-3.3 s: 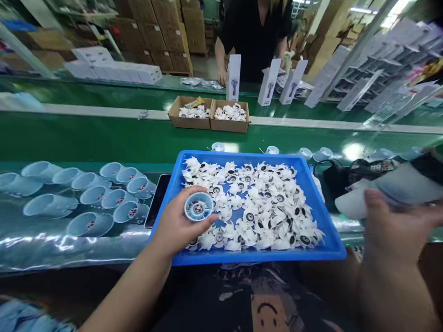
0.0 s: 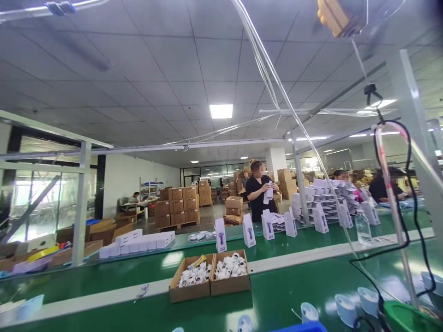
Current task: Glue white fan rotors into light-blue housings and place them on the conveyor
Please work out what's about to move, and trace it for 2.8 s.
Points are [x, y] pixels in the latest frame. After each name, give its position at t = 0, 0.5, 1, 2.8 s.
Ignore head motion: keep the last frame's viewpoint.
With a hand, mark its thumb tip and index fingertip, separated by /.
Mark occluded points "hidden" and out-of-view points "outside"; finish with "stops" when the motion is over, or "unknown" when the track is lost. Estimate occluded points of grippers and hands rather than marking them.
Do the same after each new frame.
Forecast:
white glue dispenser with green cap: [408, 320] outside outside outside

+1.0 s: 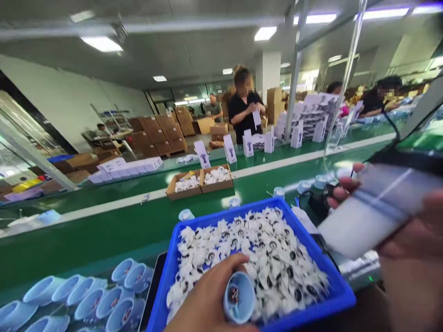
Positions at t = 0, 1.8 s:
white glue dispenser with green cap: [384, 203] [306, 213]
light-blue fan housing: [239, 297] [194, 273]
left hand: [255, 321]/[247, 265] [208, 272]/[198, 256]
right hand: [424, 189]/[354, 173] [271, 265]/[259, 260]

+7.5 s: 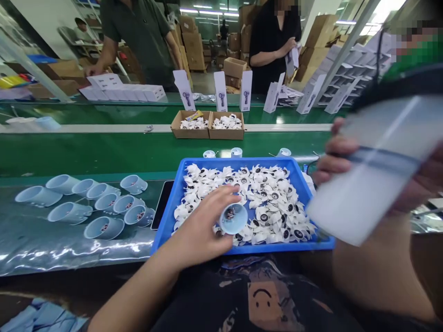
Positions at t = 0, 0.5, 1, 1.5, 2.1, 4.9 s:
white glue dispenser with green cap: [381, 157] [327, 145] [356, 141] [370, 168] [370, 168] [399, 164]
light-blue fan housing: [233, 219] [263, 236] [243, 220] [208, 209] [206, 210] [216, 151]
light-blue fan housing: [134, 184] [134, 184] [134, 184] [134, 184] [134, 184] [221, 197]
left hand: [227, 232]/[240, 202] [280, 255]/[272, 223] [254, 237]/[250, 203] [219, 215]/[214, 196] [218, 218]/[213, 200] [231, 208]/[223, 186]
right hand: [426, 113]/[318, 111] [352, 139]/[296, 128] [397, 135]/[339, 125] unknown

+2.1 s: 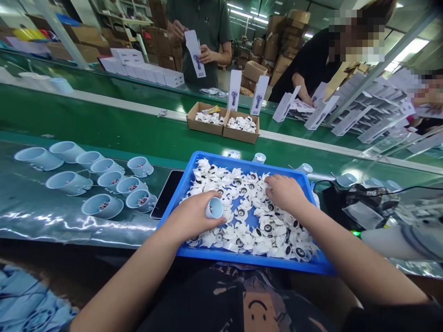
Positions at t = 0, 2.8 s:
white glue dispenser with green cap: [408, 243] [427, 206]
light-blue fan housing: [215, 208] [243, 151]
light-blue fan housing: [140, 166] [237, 199]
left hand: [225, 219]/[222, 199] [247, 213]/[241, 188]
right hand: [269, 192]/[265, 189] outside/[401, 170]

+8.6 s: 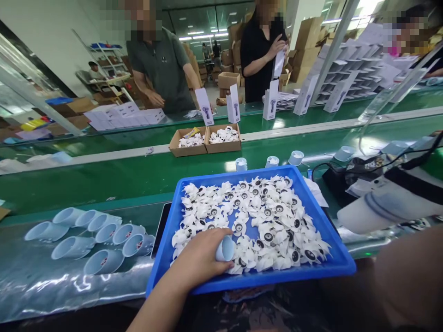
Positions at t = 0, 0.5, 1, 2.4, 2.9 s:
left hand: [227, 263]/[231, 233] [228, 262]/[232, 232] [229, 263]/[233, 233] [235, 254]/[232, 228] [226, 253]/[223, 224]

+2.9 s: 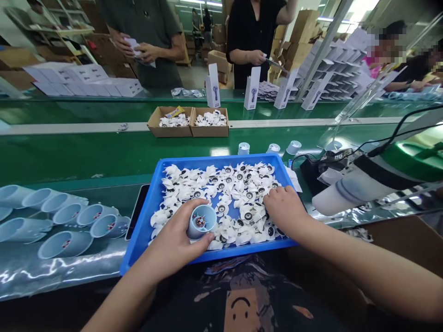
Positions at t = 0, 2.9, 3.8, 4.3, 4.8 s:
white glue dispenser with green cap: [377, 182] [350, 129] [333, 146] [331, 170] [331, 170]
light-blue fan housing: [202, 220] [219, 152] stops
light-blue fan housing: [109, 226] [233, 222] [237, 231] [179, 208] [182, 209]
left hand: [208, 232]/[205, 205] [222, 238]/[243, 205] [250, 255]/[245, 204] [192, 210]/[181, 196] [191, 213]/[182, 197]
right hand: [274, 202]/[269, 206] [419, 129]/[321, 124] [363, 145]/[314, 141] [256, 205]/[250, 198] [226, 199]/[222, 199]

